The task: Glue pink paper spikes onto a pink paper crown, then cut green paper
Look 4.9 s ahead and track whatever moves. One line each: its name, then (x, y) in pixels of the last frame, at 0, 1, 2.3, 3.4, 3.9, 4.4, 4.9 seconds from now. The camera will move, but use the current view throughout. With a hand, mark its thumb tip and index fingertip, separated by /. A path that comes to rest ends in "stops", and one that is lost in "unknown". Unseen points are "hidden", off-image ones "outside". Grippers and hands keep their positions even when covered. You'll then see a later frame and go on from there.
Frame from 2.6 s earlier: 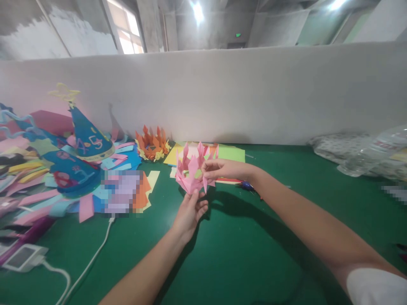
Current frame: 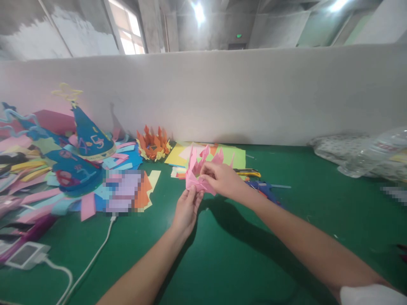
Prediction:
pink paper crown: (203, 171) (194, 163) (200, 166) (202, 154) (211, 137) (211, 140) (208, 149)
blue hot glue gun: (263, 188) (291, 171) (285, 166) stops
yellow utility knife: (247, 172) (247, 172) (247, 172) (247, 172) (247, 172) (247, 172) (227, 168)
stack of green paper squares: (229, 158) (229, 158) (229, 158) (229, 158) (213, 162) (202, 174) (197, 198)
left hand: (195, 186)/(197, 188) (181, 180)/(184, 180) (194, 181)/(195, 183) (199, 185)/(199, 180) (205, 170)/(201, 158) (194, 175)/(192, 168) (186, 199)/(185, 184)
right hand: (204, 176)/(203, 180) (294, 186)/(300, 187) (200, 181)/(198, 175) (207, 165)/(205, 165) (213, 145)/(212, 147) (212, 147)/(211, 147) (235, 171)/(229, 165)

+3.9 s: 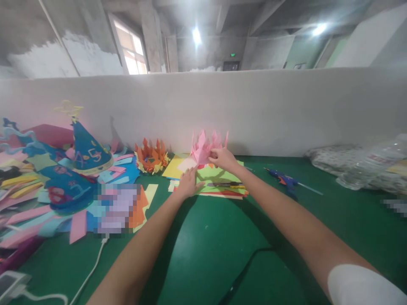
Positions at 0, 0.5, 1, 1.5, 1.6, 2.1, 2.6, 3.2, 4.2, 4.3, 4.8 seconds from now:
pink paper crown: (209, 150) (208, 153) (206, 162) (206, 162) (206, 162) (206, 162) (206, 162) (202, 166) stops
yellow utility knife: (229, 185) (229, 185) (226, 185) (248, 174) (249, 176) (248, 178) stops
stack of green paper squares: (211, 176) (200, 189) (195, 217) (202, 225) (205, 228) stops
left hand: (203, 184)/(199, 171) (192, 189)/(190, 181) (183, 216)/(183, 199) (187, 214)/(188, 213) (191, 215)/(192, 213) (195, 213)/(195, 215) (194, 213)/(195, 209) (191, 208)/(193, 209) (190, 205)/(189, 208) (191, 207)/(189, 208) (191, 207)/(188, 213)
right hand: (211, 158)/(209, 160) (209, 160)/(208, 160) (234, 185)/(228, 178) (254, 180)/(253, 176) (254, 181)/(255, 177) (232, 177)/(225, 173) (210, 171)/(211, 171) (213, 198)/(210, 194) (222, 203)/(221, 206) (222, 202)/(221, 203) (224, 200)/(223, 201)

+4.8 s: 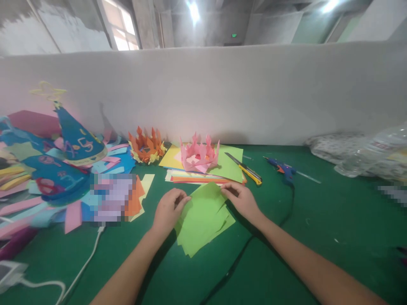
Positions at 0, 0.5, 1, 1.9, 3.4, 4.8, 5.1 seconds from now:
stack of green paper squares: (202, 220) (202, 220) (202, 220) (202, 220) (202, 230) (203, 235) (203, 235)
single green paper sheet: (203, 213) (202, 211) (202, 205) (204, 208) (193, 193) (197, 196) (206, 200)
left hand: (188, 197)/(185, 202) (190, 198)/(183, 201) (186, 200)/(188, 195) (202, 214)/(200, 218) (189, 196)/(187, 200) (196, 201)/(189, 202) (201, 207)/(193, 204)
right hand: (222, 189)/(221, 190) (221, 190)/(222, 188) (225, 202)/(212, 196) (214, 205)/(220, 198) (218, 238)/(209, 223) (212, 215)/(218, 215) (207, 208)/(203, 205)

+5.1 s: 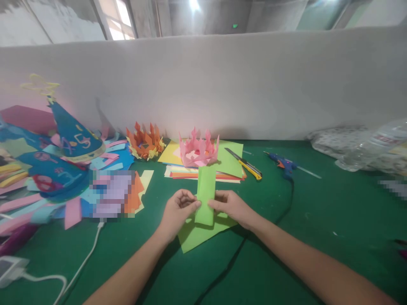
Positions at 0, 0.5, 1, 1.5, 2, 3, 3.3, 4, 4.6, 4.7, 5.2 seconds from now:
single green paper sheet: (205, 196) (207, 197) (207, 198) (207, 199) (207, 198) (206, 202) (207, 199) (206, 198) (206, 210) (206, 213) (207, 221)
left hand: (201, 202)/(193, 200) (202, 204)/(194, 201) (202, 204)/(195, 201) (203, 204)/(195, 201) (203, 204)/(195, 202) (203, 202)/(199, 194) (200, 199)/(196, 193) (200, 199)/(195, 193) (198, 200)/(204, 202) stops
right hand: (207, 203)/(202, 200) (206, 202)/(202, 200) (206, 203)/(202, 199) (207, 203)/(202, 199) (207, 203)/(202, 200) (216, 192)/(202, 203) (223, 183)/(204, 188) (220, 185)/(206, 194) (218, 187)/(214, 179) (218, 187)/(215, 185) (219, 194)/(220, 198)

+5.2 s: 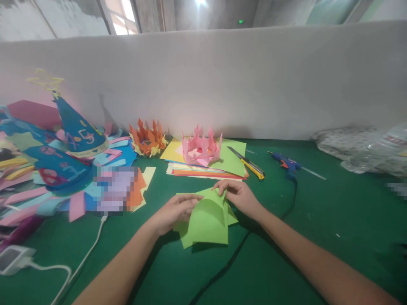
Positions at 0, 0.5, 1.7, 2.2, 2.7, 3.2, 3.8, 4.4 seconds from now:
single green paper sheet: (209, 219) (207, 207) (210, 201) (210, 202) (210, 200) (212, 194) (211, 198) (208, 180)
left hand: (199, 199)/(205, 198) (199, 193)/(201, 192) (198, 193)/(196, 193) (201, 199)/(198, 197) (198, 196)/(195, 194) (196, 192)/(193, 192) (196, 194)/(192, 195) (194, 190)/(191, 192)
right hand: (221, 192)/(222, 196) (218, 181)/(215, 175) (213, 195)/(213, 191) (214, 194)/(214, 193) (217, 186)/(218, 186) (219, 183)/(218, 181) (218, 187)/(218, 186) (226, 176)/(236, 162)

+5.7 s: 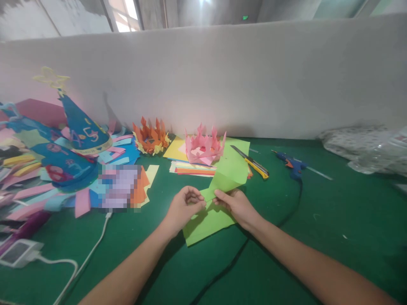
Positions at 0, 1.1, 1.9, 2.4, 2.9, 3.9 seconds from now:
single green paper sheet: (225, 177) (227, 179) (233, 183) (231, 180) (231, 181) (214, 185)
left hand: (207, 203)/(200, 196) (210, 200)/(204, 202) (210, 202)/(206, 203) (210, 202)/(206, 204) (210, 204)/(206, 206) (209, 201)/(208, 189)

